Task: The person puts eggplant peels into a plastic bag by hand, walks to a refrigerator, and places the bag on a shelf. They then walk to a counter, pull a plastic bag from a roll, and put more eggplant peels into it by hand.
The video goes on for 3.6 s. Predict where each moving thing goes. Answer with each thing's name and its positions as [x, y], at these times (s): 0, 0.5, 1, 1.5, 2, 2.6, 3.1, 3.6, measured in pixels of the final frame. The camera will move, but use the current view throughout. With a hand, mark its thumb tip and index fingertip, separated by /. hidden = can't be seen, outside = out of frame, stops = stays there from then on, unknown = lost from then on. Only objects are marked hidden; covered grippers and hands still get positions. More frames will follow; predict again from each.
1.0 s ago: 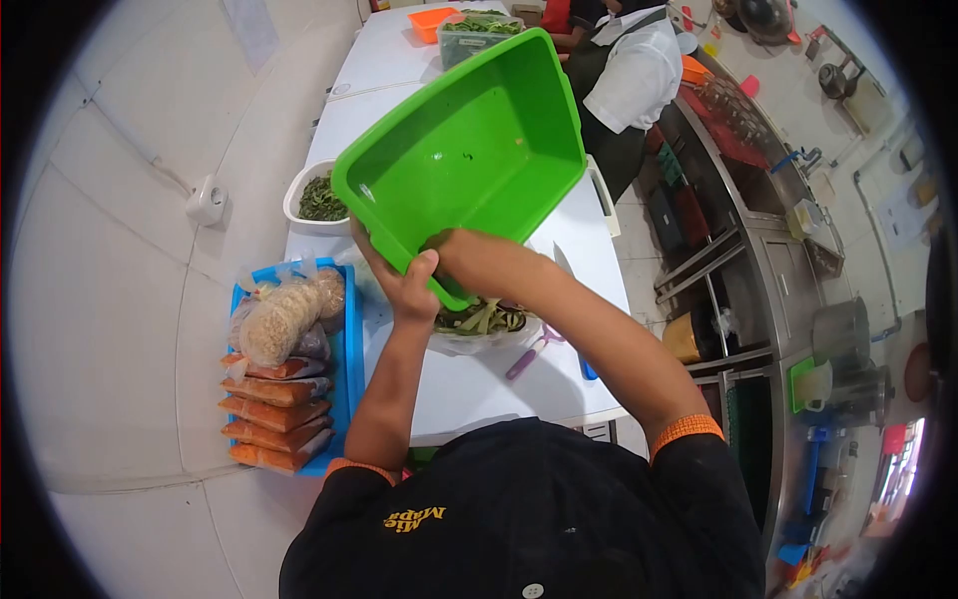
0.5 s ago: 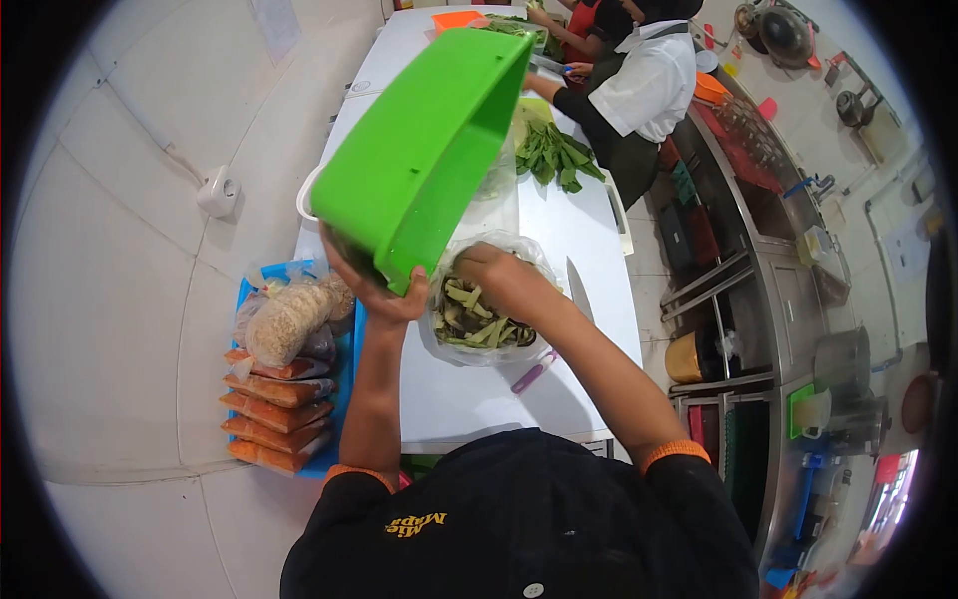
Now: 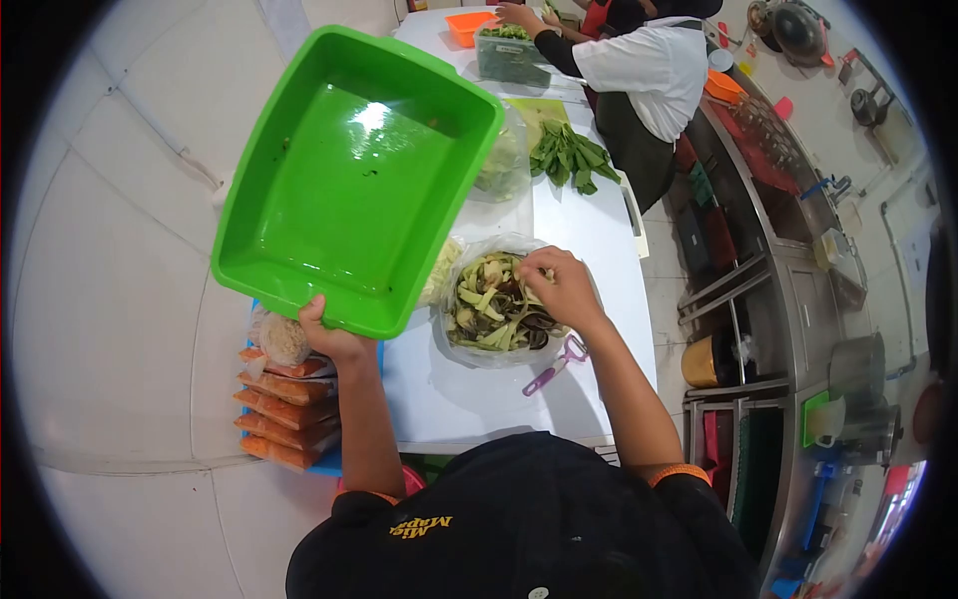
green plastic tub: [356, 180] [660, 255] [699, 305] [604, 226] [597, 221] stops
clear plastic bag of eggplant peels: [500, 302] [500, 302] [506, 303] [507, 294] [509, 296] [498, 302] [489, 287] [484, 399]
left hand: [315, 297]/[322, 257] [503, 291]/[489, 249] [489, 241]/[484, 236] [471, 248]/[477, 231] [476, 244]/[481, 229] [443, 226]/[441, 221] [478, 210]/[476, 206] [485, 344]/[489, 343]
right hand: [525, 272]/[523, 256] [685, 331]/[673, 316] [709, 353]/[698, 346] [621, 265]/[618, 279] [525, 383]/[516, 362] [524, 378]/[524, 372] [523, 361]/[506, 346] [492, 331]/[495, 330]

